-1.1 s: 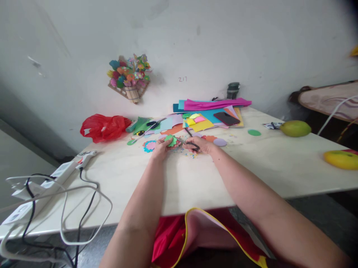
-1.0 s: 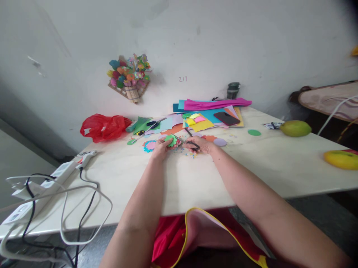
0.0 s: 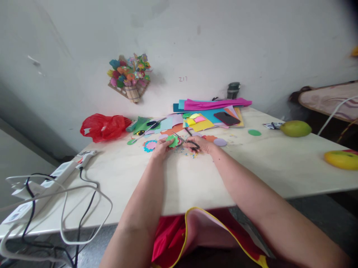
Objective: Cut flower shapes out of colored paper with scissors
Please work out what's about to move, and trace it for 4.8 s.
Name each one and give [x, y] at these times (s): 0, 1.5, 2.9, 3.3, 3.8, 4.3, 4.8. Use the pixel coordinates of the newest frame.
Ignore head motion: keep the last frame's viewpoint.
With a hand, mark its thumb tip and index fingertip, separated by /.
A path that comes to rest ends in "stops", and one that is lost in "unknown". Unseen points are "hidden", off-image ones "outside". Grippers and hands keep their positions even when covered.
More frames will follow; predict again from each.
green paper flower: [173, 141] [150, 146] stops
left hand: [175, 140]/[174, 141] [151, 138]/[150, 136] [174, 144]/[173, 142] [173, 144]/[174, 143] [171, 140]/[169, 135] [172, 135]/[169, 139] [176, 137]/[174, 137]
right hand: [181, 146]/[187, 148] [182, 146]/[186, 145] [190, 142]/[192, 137] [188, 144]/[190, 141] [190, 143]/[192, 141] [190, 147]/[191, 145] [184, 137]/[183, 137]

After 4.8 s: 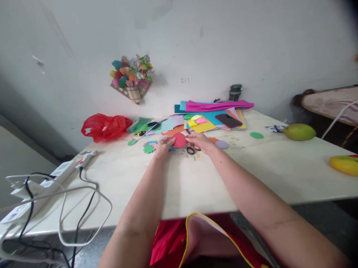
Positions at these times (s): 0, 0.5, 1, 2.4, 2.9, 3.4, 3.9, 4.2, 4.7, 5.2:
red paper circle: hidden hidden [181, 141] [206, 139] stops
orange paper flower: [213, 140] [213, 140] [213, 140] hidden [212, 139] [206, 131] [190, 135] [185, 138] [183, 140] [183, 141]
right hand: [185, 139]/[184, 139] [186, 144]/[183, 141] [185, 142]/[187, 142] [208, 144]/[205, 140] [212, 144]/[212, 138] [204, 129]/[204, 132] [188, 137]/[189, 137] [185, 138]/[188, 140] [184, 140]/[186, 142] [183, 141]/[186, 143]

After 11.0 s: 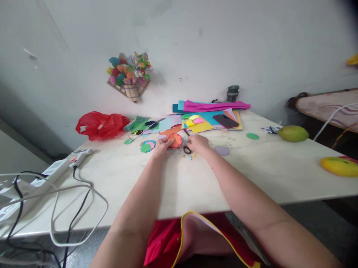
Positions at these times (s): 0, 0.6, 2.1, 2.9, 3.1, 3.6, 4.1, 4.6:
right hand: [187, 144]/[188, 144] [189, 146]/[187, 142] [180, 142]/[183, 146] [179, 144]/[184, 147] stops

